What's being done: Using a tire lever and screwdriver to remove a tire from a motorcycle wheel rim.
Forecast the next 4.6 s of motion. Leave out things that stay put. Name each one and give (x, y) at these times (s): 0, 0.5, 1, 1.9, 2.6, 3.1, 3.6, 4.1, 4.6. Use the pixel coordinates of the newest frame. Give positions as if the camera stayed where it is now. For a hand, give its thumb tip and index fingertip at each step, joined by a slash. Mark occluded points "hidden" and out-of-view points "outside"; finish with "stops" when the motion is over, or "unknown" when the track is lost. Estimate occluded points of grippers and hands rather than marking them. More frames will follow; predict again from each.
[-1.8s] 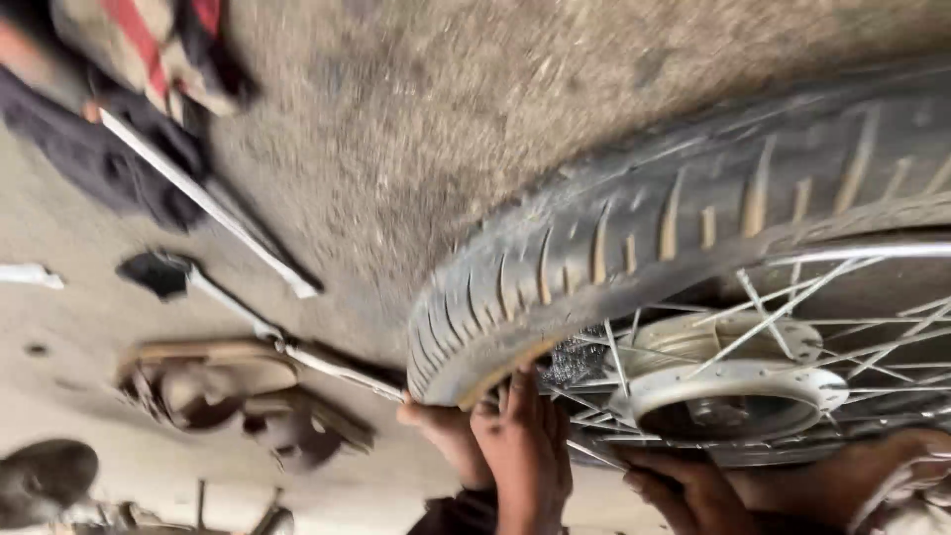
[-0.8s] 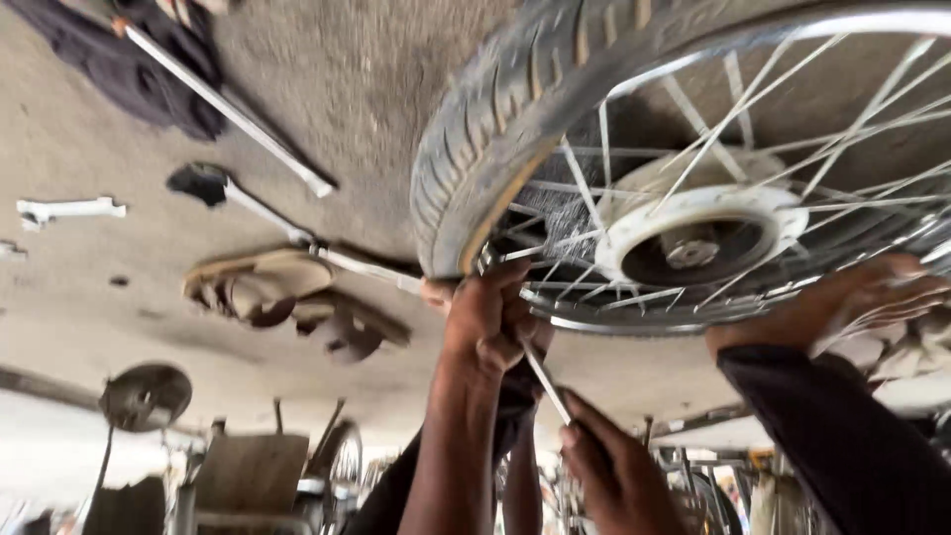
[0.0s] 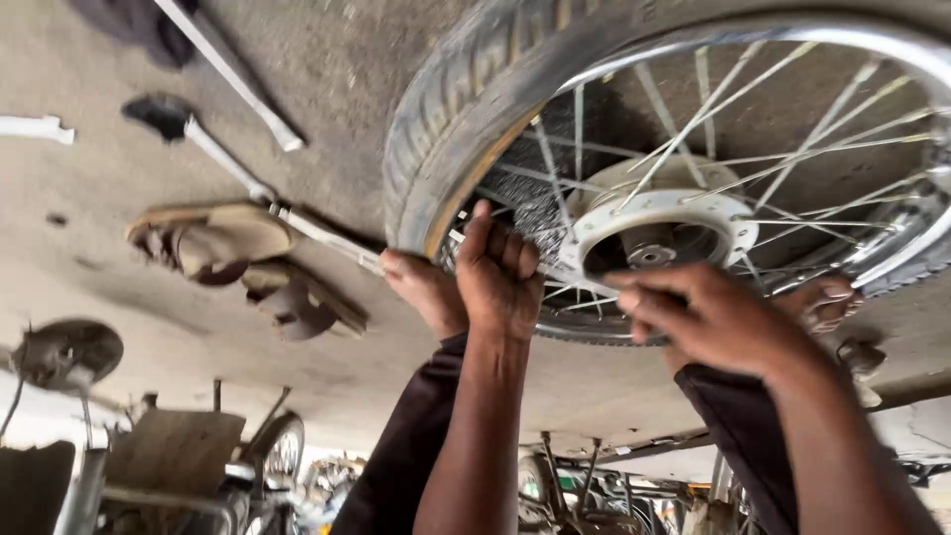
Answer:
black-handled metal tire lever: (565, 278) (619, 252) (587, 205) (611, 267) (609, 259) (606, 255) (603, 251) (606, 266) (622, 273)
left hand: (482, 205)/(481, 236) (741, 253)/(722, 155) (583, 220)/(551, 230) (647, 286)/(620, 256) (654, 286)/(626, 245) (647, 274)/(615, 253) (637, 259)/(612, 249) (635, 290)/(609, 272) (654, 289)/(635, 260)
right hand: (632, 304)/(606, 287) (740, 175)/(725, 201) (620, 96)/(644, 93) (666, 292)/(649, 258) (678, 288)/(664, 255) (665, 287)/(657, 261) (669, 282)/(658, 260) (662, 301)/(660, 278) (673, 307)/(659, 271)

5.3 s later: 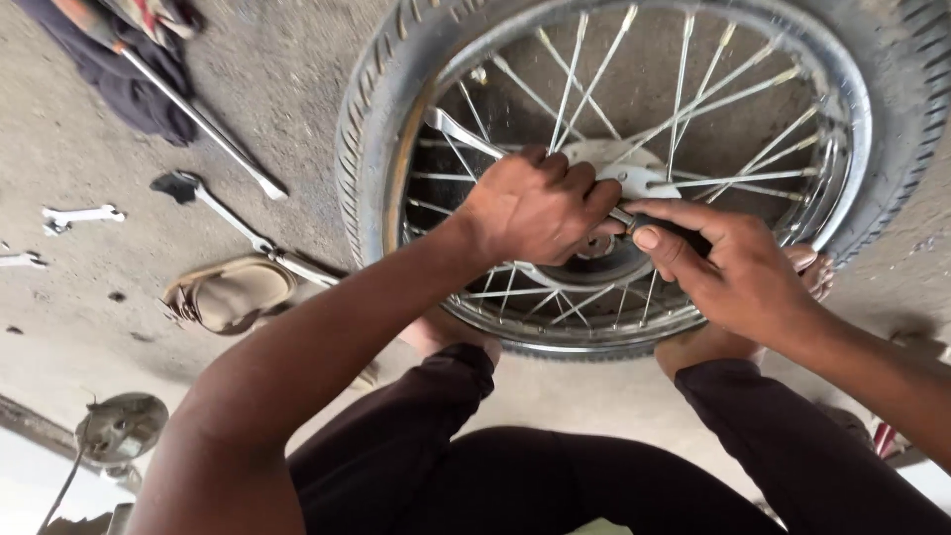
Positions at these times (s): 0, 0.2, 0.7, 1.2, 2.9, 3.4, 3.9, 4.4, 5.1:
black-handled metal tire lever: (572, 190) (569, 189) (575, 213) (591, 248) (528, 332) (520, 292) (505, 224) (477, 88) (629, 175)
spoked motorcycle wheel with tire: (621, 163) (621, 163) (621, 163) (695, 170) (707, 158) (722, 132) (713, 124) (690, 122) (690, 120)
left hand: (618, 223)/(585, 188) (622, 226)/(581, 191) (571, 99)/(566, 81) outside outside outside outside outside outside
right hand: (641, 246)/(633, 209) (637, 247)/(627, 211) (637, 257)/(621, 239) (644, 294)/(634, 260) (658, 332)/(598, 332) unknown

